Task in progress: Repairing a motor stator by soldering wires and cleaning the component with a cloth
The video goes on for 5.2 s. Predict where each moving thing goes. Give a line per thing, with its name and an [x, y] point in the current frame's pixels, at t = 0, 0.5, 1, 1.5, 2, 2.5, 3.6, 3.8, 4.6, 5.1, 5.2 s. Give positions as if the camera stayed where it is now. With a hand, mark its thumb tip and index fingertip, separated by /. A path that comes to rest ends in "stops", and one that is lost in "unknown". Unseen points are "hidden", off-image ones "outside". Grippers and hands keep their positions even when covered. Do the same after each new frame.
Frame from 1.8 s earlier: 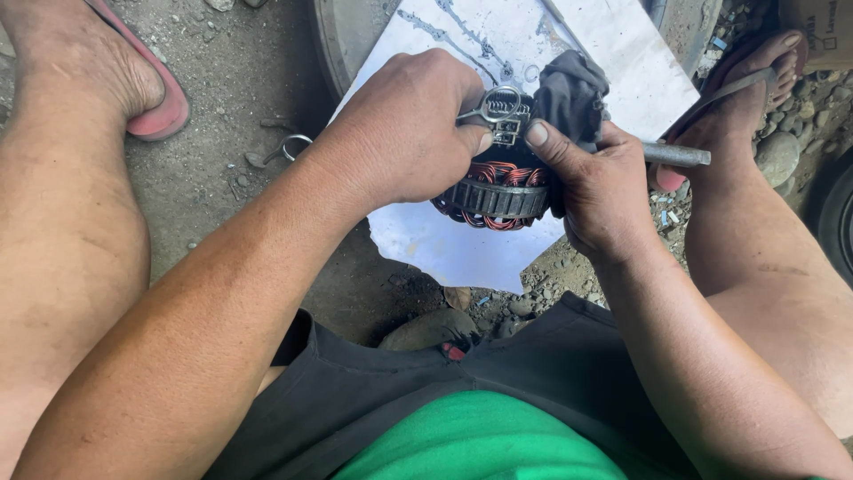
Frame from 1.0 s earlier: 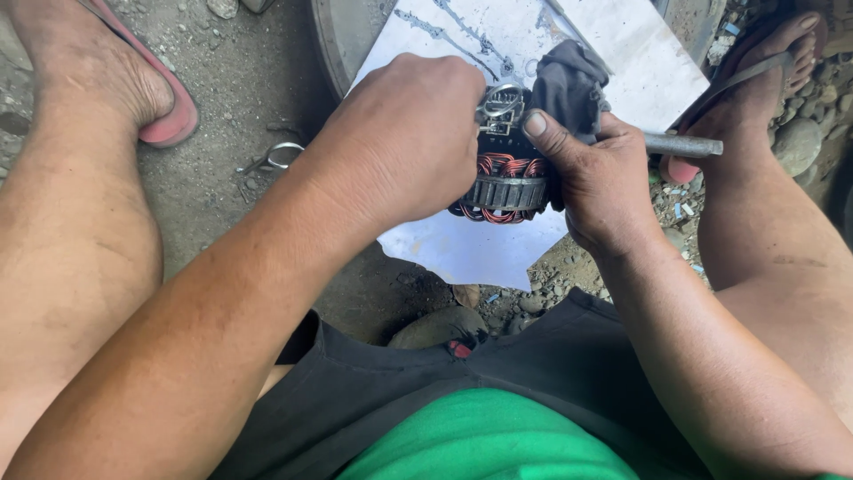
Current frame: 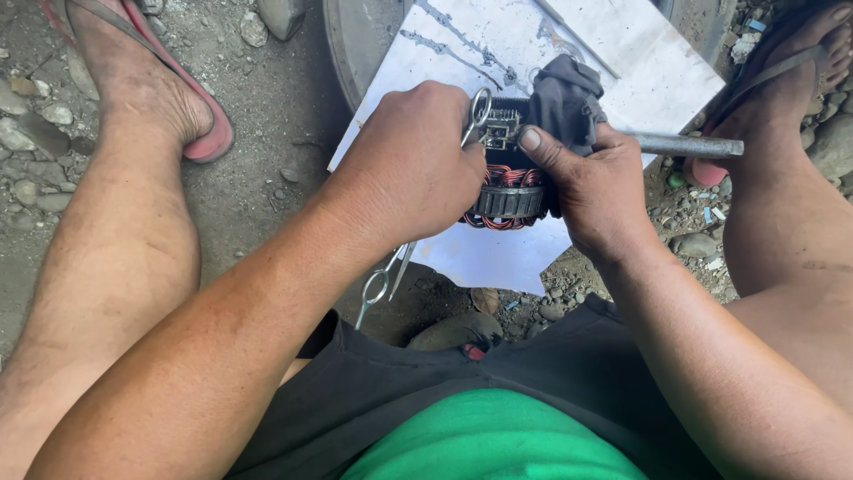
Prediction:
metal scissors: [467, 139] [475, 131] [329, 138] [354, 152] [392, 21] hidden [306, 146] [323, 114] [316, 82] [345, 83] [361, 69]
dark gray cloth: [565, 104] [566, 102] [559, 99] [567, 97] [572, 88] [576, 98] [561, 91] [562, 90] [560, 91] [569, 98] [575, 96]
motor stator with copper windings: [509, 171] [512, 170] [503, 173] [520, 189] [517, 183] [505, 180] [505, 162] [507, 160] [506, 167] [518, 189] [523, 197]
left hand: [474, 147]/[456, 152] [471, 145]/[459, 150] [436, 125]/[454, 111] [487, 149]/[487, 135] [510, 116]/[522, 113] [497, 114]/[509, 104] [451, 101]/[452, 99] [460, 107]/[461, 105] [467, 126]/[471, 123] [498, 161]/[502, 128] [488, 164]/[513, 135]
right hand: [525, 135]/[547, 154] [530, 136]/[556, 159] [530, 129]/[539, 116] [530, 129]/[536, 115] [523, 121]/[540, 132] [524, 125]/[538, 114] [522, 111]/[538, 120] [524, 112]/[540, 122] [520, 119]/[530, 114] [524, 132]/[551, 144] [525, 132]/[554, 147]

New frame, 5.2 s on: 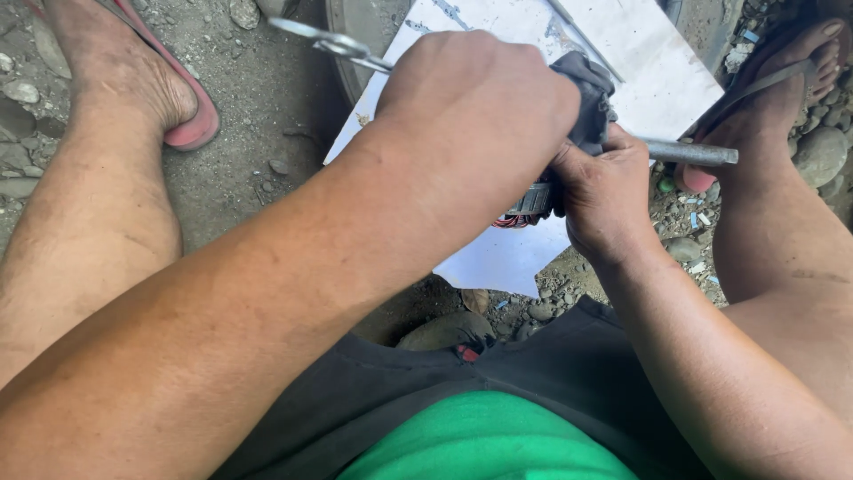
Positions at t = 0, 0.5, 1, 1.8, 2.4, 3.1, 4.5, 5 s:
metal scissors: [371, 60] [330, 177] [323, 136] [319, 134] [321, 150] [325, 136] [476, 112] [479, 115]
motor stator with copper windings: [530, 200] [523, 167] [518, 169] [519, 166] [517, 165] [514, 164] [500, 160] [506, 160]
left hand: [500, 166]/[526, 136] [476, 140]/[482, 125] [466, 150]/[472, 123] [466, 137]/[472, 127] [466, 144]/[474, 131] [460, 137]/[471, 126] [478, 129]/[468, 136] [477, 127]/[462, 129]
right hand: [536, 134]/[564, 150] [535, 126]/[552, 135] [536, 126]/[557, 134] [538, 125]/[558, 136] [538, 124]/[555, 128] stops

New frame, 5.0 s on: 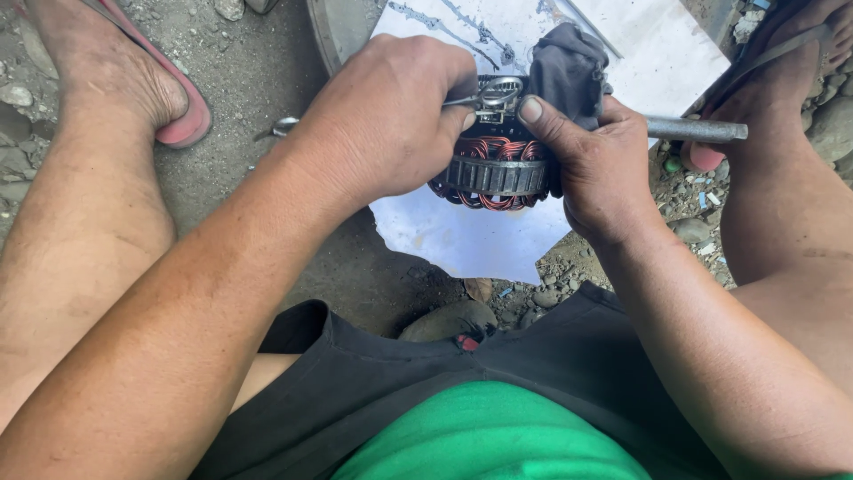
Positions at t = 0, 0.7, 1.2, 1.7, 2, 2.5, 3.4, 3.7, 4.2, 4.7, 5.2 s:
metal scissors: [464, 103] [462, 107] [476, 98] [302, 128] [289, 130] [300, 145] [301, 127] [310, 129] [311, 121] [313, 124] [317, 130]
motor stator with copper windings: [496, 148] [503, 142] [505, 144] [505, 144] [506, 144] [507, 145] [509, 146] [510, 148] stops
left hand: [463, 114]/[447, 117] [462, 118]/[442, 110] [469, 104]/[452, 102] [465, 106]/[452, 108] [454, 113]/[448, 105] [463, 113]/[464, 106] [467, 129]/[474, 97] [468, 123]/[474, 100] [477, 115]/[478, 93] [480, 119]/[482, 96] [478, 125]/[483, 96]
right hand: [526, 107]/[544, 114] [526, 100]/[532, 83] [526, 93]/[539, 77] [523, 94]/[536, 80] [522, 93]/[535, 85] [521, 94]/[536, 82] [522, 98]/[535, 99] [522, 100]/[536, 97] [524, 99]/[537, 99] [526, 99]/[543, 102] [526, 97]/[546, 108]

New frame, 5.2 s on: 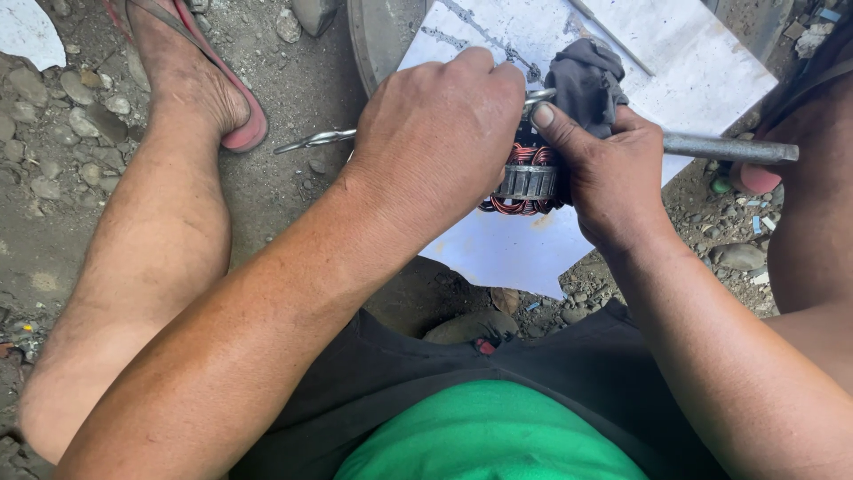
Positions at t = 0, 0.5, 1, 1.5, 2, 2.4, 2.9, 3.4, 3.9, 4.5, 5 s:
metal scissors: [341, 135] [339, 142] [347, 129] [357, 98] [350, 86] [349, 107] [465, 93] [430, 149] [405, 213] [427, 223] [465, 146]
motor stator with copper windings: [529, 159] [526, 156] [530, 163] [532, 176] [532, 175] [532, 168] [510, 163] [515, 166] [513, 162] [524, 167] [526, 165]
left hand: [489, 134]/[493, 107] [484, 141]/[485, 112] [483, 118]/[493, 103] [510, 122]/[520, 110] [504, 130]/[512, 115] [488, 123]/[498, 115] [462, 111]/[444, 93] [442, 139]/[436, 135] [441, 168]/[435, 172] [470, 186]/[464, 174] [469, 160]/[478, 135]
right hand: [540, 109]/[560, 120] [540, 109]/[560, 118] [545, 111]/[565, 114] [537, 110]/[550, 109] [538, 109]/[556, 120] [539, 112]/[559, 119] [545, 130]/[554, 115] [554, 140]/[569, 133] [541, 132]/[562, 148] [525, 131]/[544, 122] [552, 135]/[571, 149]

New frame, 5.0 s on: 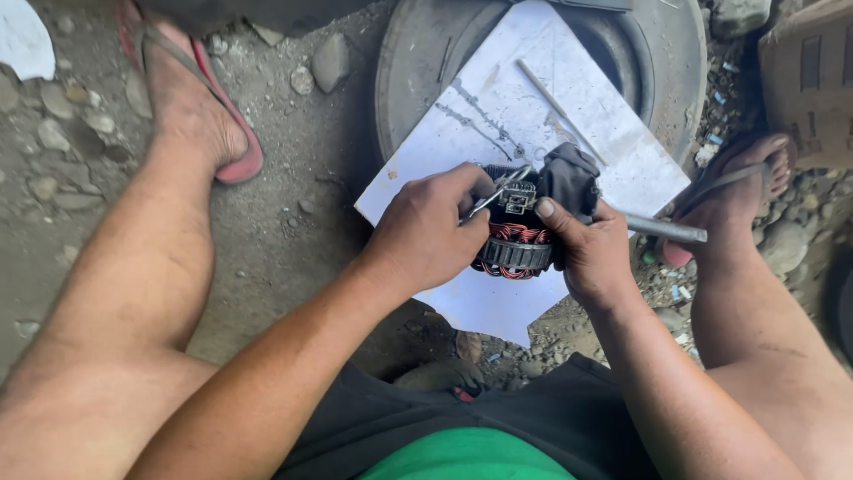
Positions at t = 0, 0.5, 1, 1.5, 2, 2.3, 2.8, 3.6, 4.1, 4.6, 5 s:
metal scissors: [480, 207] [388, 199] [384, 153] [477, 215] [494, 205] [495, 208] [500, 202] [514, 208] [508, 208] [507, 206] [481, 178]
motor stator with copper windings: [514, 228] [487, 227] [490, 224] [520, 231] [525, 237] [529, 237] [523, 235] [527, 237] [524, 234] [525, 235] [509, 224]
left hand: [484, 219]/[489, 199] [414, 193]/[410, 184] [402, 178]/[398, 164] [496, 219]/[492, 221] [497, 214]/[499, 215] [494, 221]/[496, 219] [499, 222]/[500, 224] [500, 212]/[505, 213] [497, 207]/[505, 207] [502, 207]/[507, 207] [487, 186]/[489, 174]
right hand: [538, 205]/[551, 219] [526, 193]/[541, 205] [527, 190]/[543, 202] [535, 198]/[550, 213] [535, 202]/[550, 215] [534, 204]/[550, 215] [537, 206]/[552, 218] [536, 200]/[543, 220] [537, 194]/[542, 210] [539, 200]/[544, 218] [540, 202]/[560, 222]

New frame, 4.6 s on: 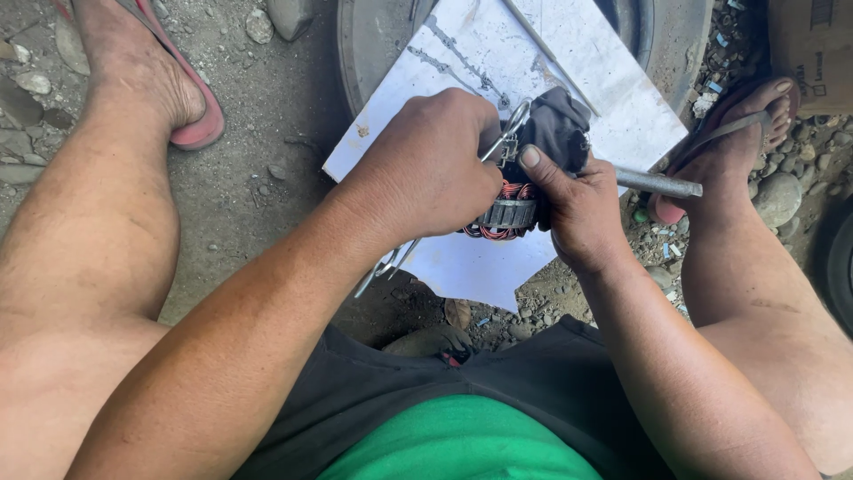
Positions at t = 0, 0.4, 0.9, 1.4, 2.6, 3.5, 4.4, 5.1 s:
metal scissors: [485, 157] [459, 125] [441, 66] [449, 66] stops
dark gray cloth: [557, 129] [559, 127] [558, 116] [566, 112] outside [601, 124] [578, 127] [578, 110]
solder wire: hidden hidden outside outside [401, 228] [366, 52] [372, 47] [463, 5]
motor stator with copper windings: [509, 192] [492, 180] [491, 165] [509, 155] [503, 173] stops
left hand: [480, 159]/[487, 160] [463, 136]/[466, 122] [444, 86]/[436, 88] outside [379, 204]/[422, 190] [447, 93]/[459, 76] [447, 89]/[461, 68] [487, 98]/[506, 82]
right hand: [525, 153]/[530, 173] [526, 154]/[547, 177] [525, 141]/[524, 142] [544, 125]/[543, 108] outside [586, 127]/[584, 142] [559, 139]/[570, 163] [557, 122]/[564, 121]

